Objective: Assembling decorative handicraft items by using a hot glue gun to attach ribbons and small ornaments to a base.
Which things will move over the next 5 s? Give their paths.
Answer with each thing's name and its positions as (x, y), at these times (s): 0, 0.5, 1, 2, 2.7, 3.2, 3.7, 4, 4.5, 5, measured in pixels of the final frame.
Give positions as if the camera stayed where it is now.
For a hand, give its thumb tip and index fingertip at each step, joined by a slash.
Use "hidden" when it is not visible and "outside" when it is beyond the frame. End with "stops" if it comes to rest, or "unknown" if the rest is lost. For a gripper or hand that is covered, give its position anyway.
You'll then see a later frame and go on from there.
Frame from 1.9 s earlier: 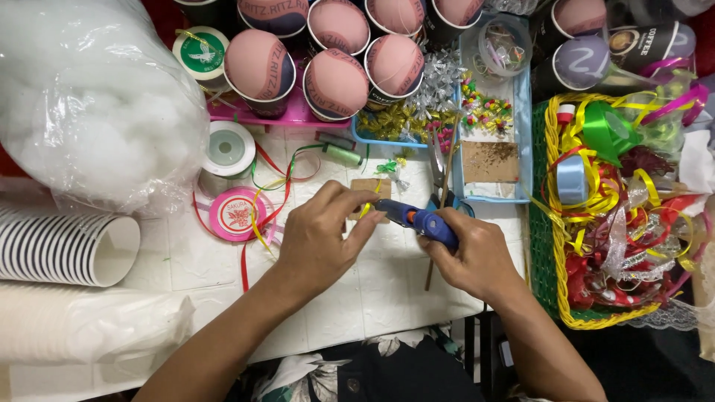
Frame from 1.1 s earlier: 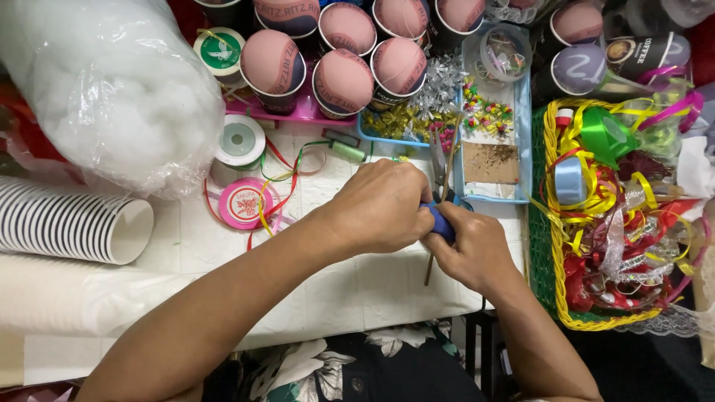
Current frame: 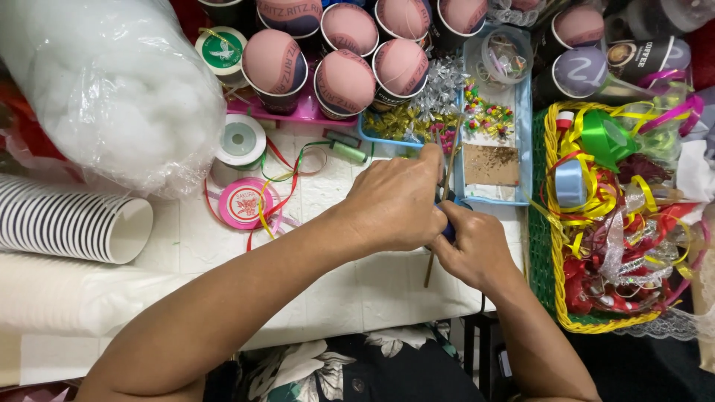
left hand: (427, 211)/(430, 184) (425, 207)/(430, 178) (426, 204)/(430, 176) (433, 213)/(435, 182) (432, 209)/(431, 180) (424, 212)/(425, 183) (426, 203)/(419, 175) (427, 200)/(419, 173) (426, 198)/(421, 169) (435, 203)/(429, 173)
right hand: (433, 233)/(439, 233) (432, 228)/(440, 232) (431, 226)/(440, 229) (435, 234)/(437, 224) (435, 236)/(435, 219) (433, 233)/(432, 220) (427, 225)/(434, 221) (429, 224)/(434, 218) (430, 225)/(438, 220) (440, 229)/(440, 212)

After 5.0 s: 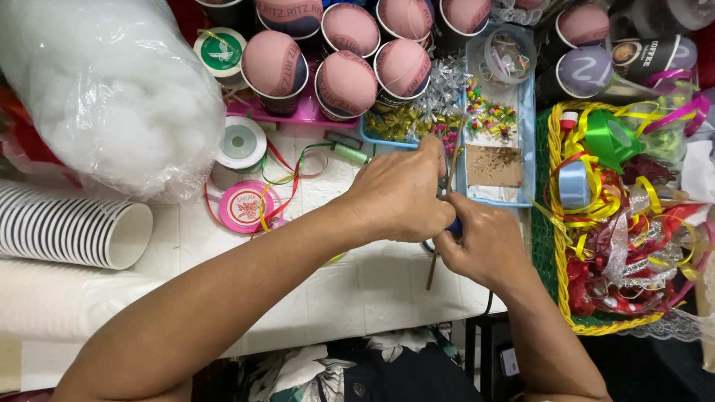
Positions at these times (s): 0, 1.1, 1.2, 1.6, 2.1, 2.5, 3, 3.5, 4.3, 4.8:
blue hot glue gun: (455, 226) (449, 222) (451, 222) (467, 222) (511, 201) stops
thin yellow ribbon: (335, 258) (335, 258) (335, 258) (335, 258) (374, 218) (369, 214) (373, 205) stops
wooden stick: (446, 194) (446, 194) (446, 194) (446, 194) (446, 194) (446, 194) (446, 194) (446, 194) (450, 208) (472, 213)
left hand: (440, 207)/(434, 176) (440, 201)/(430, 171) (442, 202)/(433, 171) (458, 215)/(459, 175) (380, 243)/(367, 218) (367, 229)/(350, 218) (366, 221)/(353, 218) (357, 214)/(353, 214) (353, 214)/(355, 208) (352, 215)/(355, 203)
right hand: (444, 232)/(444, 215) (443, 226)/(447, 221) (444, 227)/(446, 221) (458, 233)/(457, 219) (514, 234)/(529, 205) (511, 230)/(538, 198) unknown

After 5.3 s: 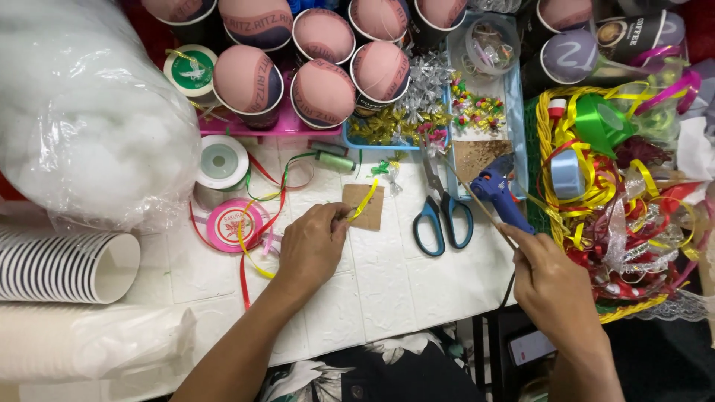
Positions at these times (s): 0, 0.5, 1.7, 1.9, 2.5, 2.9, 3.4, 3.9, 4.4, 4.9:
thin yellow ribbon: (361, 208) (360, 207) (245, 237) (245, 237) (245, 237) (356, 213) stops
wooden stick: (489, 216) (449, 194) (441, 191) (449, 195) (450, 227) (436, 235) (431, 227) (431, 227) (431, 228) (428, 233)
left hand: (343, 226)/(346, 211) (344, 225)/(346, 212) (385, 158)/(374, 118) (382, 144)/(372, 139) (370, 140)/(357, 134) (346, 231)/(339, 221) (344, 233)/(340, 220) (343, 231)/(339, 207) stops
right hand: (522, 256)/(503, 225) (480, 237)/(467, 203) (485, 231)/(463, 202) (490, 235)/(470, 205) (492, 260)/(471, 234) (484, 267)/(460, 244) (476, 257)/(451, 235) (477, 255)/(452, 233) (473, 254)/(452, 239) (469, 260)/(446, 239)

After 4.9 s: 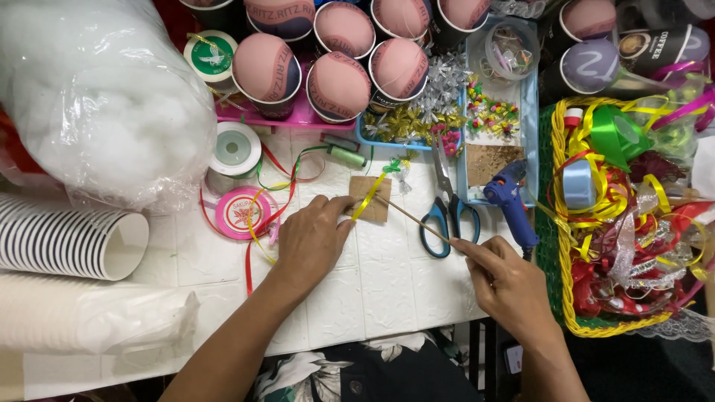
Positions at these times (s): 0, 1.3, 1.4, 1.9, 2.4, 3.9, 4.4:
left hand: (351, 225)/(349, 201) (352, 224)/(350, 201) (351, 224)/(350, 201) (352, 224)/(350, 202) (359, 215)/(358, 199) (359, 206)/(358, 208) (357, 204)/(356, 210)

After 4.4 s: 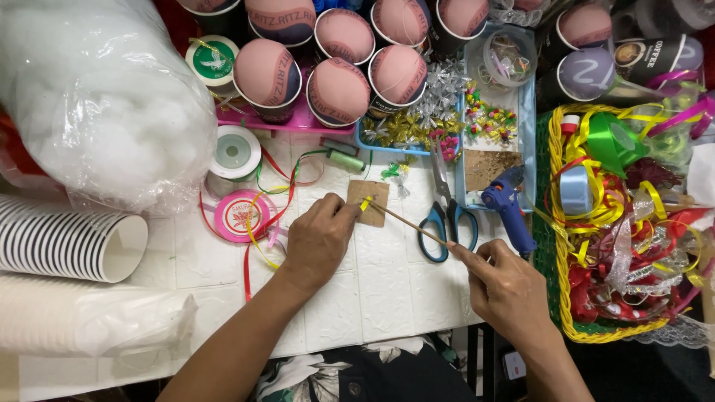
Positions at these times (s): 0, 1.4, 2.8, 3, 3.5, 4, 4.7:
thin yellow ribbon: (364, 204) (364, 205) (360, 209) (363, 207) (356, 224) (355, 229) (357, 223)
wooden stick: (431, 237) (425, 248) (436, 235) (428, 237) (423, 242) (410, 246) (413, 238)
small brown cardboard square: (368, 203) (368, 203) (365, 206) (369, 207) (365, 216) stops
left hand: (355, 208)/(354, 214) (352, 209)/(349, 218) (368, 224)/(350, 204) (381, 234)/(364, 185) (367, 235)/(353, 188) (354, 217)/(351, 207) (359, 229)/(351, 209)
right hand: (475, 263)/(451, 243) (463, 278)/(444, 252) (463, 278)/(451, 248) (456, 277)/(446, 247) (445, 276)/(436, 252) (428, 271)/(437, 259) (419, 245)/(418, 235)

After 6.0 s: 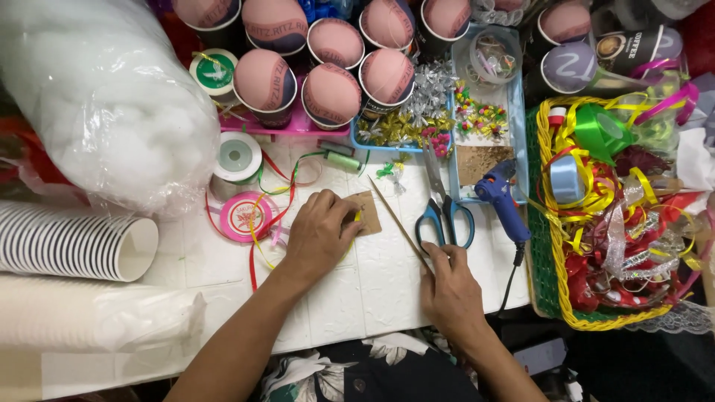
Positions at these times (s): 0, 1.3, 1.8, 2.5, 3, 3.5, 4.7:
thin yellow ribbon: (356, 219) (354, 224) (356, 218) (350, 208) (362, 207) (377, 206) (406, 134)
wooden stick: (411, 241) (387, 203) stops
left hand: (360, 224)/(354, 209) (348, 211)/(341, 201) (354, 229)/(340, 226) (343, 216)/(337, 217) (351, 212)/(347, 215) (373, 215)/(366, 199) (394, 142)/(399, 144)
right hand: (425, 270)/(426, 244) (390, 226)/(383, 207) (385, 228)/(376, 230) (386, 235)/(375, 232) (382, 211)/(384, 204) (385, 204)/(386, 201) (408, 136)/(404, 134)

